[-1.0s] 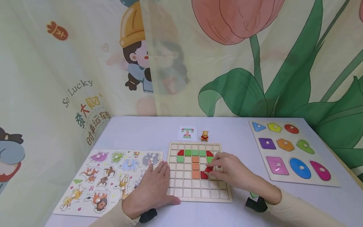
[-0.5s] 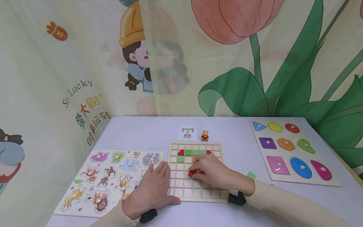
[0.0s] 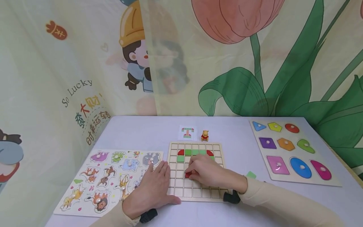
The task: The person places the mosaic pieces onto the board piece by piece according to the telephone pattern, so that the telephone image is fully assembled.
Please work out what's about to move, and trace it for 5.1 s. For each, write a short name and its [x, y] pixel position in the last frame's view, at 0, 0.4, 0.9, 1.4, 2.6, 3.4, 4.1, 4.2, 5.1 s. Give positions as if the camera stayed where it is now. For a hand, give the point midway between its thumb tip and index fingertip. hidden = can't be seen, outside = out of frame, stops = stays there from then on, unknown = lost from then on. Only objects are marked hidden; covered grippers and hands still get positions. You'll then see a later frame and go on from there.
green square mosaic piece: [251, 175] [251, 175] [251, 175] hidden [251, 174] [249, 173] [229, 166] [220, 168] [189, 182]
right hand: [186, 177] [185, 177] [190, 173] [218, 164] [250, 177] [248, 176] [229, 168] [219, 170] [187, 184]

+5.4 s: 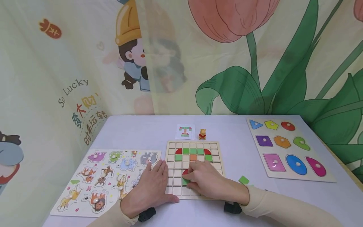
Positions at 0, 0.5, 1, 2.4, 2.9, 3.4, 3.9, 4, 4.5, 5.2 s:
green square mosaic piece: [244, 180] [244, 180] hidden [243, 179] [232, 173] [206, 173] [195, 180] stops
right hand: [184, 183] [188, 181] [217, 171] [240, 182] [230, 175] [204, 177] [193, 184] [192, 184] [191, 185] [195, 184]

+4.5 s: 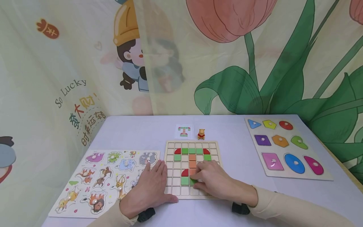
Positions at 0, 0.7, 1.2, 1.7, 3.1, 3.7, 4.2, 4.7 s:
green square mosaic piece: [250, 189] [250, 189] [250, 189] [250, 189] [241, 182] [206, 181] [201, 181] [201, 182]
right hand: [190, 185] [194, 184] [228, 175] [246, 189] [239, 186] [203, 184] [198, 184] [198, 184]

